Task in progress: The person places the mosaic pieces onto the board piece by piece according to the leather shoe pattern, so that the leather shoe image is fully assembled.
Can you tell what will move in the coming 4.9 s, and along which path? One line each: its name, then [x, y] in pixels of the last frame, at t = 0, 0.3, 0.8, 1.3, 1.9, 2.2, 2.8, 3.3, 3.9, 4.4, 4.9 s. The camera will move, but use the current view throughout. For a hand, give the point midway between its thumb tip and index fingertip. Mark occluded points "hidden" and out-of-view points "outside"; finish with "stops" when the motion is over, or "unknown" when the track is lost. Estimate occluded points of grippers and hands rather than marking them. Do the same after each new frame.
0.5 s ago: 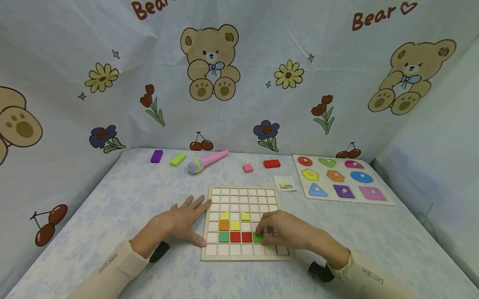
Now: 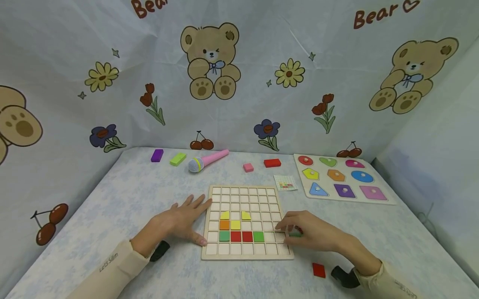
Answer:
green square tile: [295, 235] [295, 235] [295, 239] [279, 234] [270, 237] stops
green square tile: hidden [306, 237] [306, 237] [306, 237] [306, 237] [306, 237] [306, 237] [307, 240] [274, 228] [248, 226] [247, 225]
right hand: [281, 239] [295, 245] [300, 244] [284, 238] [274, 241] [275, 242] [303, 237] [310, 243] [276, 231] [251, 230] [255, 228]

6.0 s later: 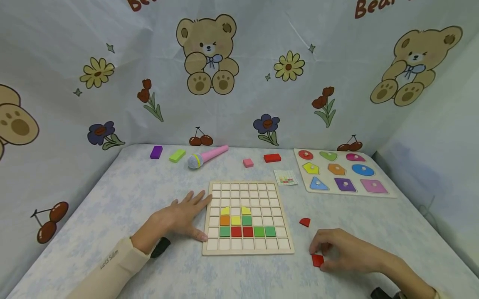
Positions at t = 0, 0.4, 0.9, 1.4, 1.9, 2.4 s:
red square tile: [318, 261] [293, 235] [261, 223] [257, 221] stops
right hand: [316, 264] [295, 238] [263, 226] [259, 224] [274, 221] [303, 224]

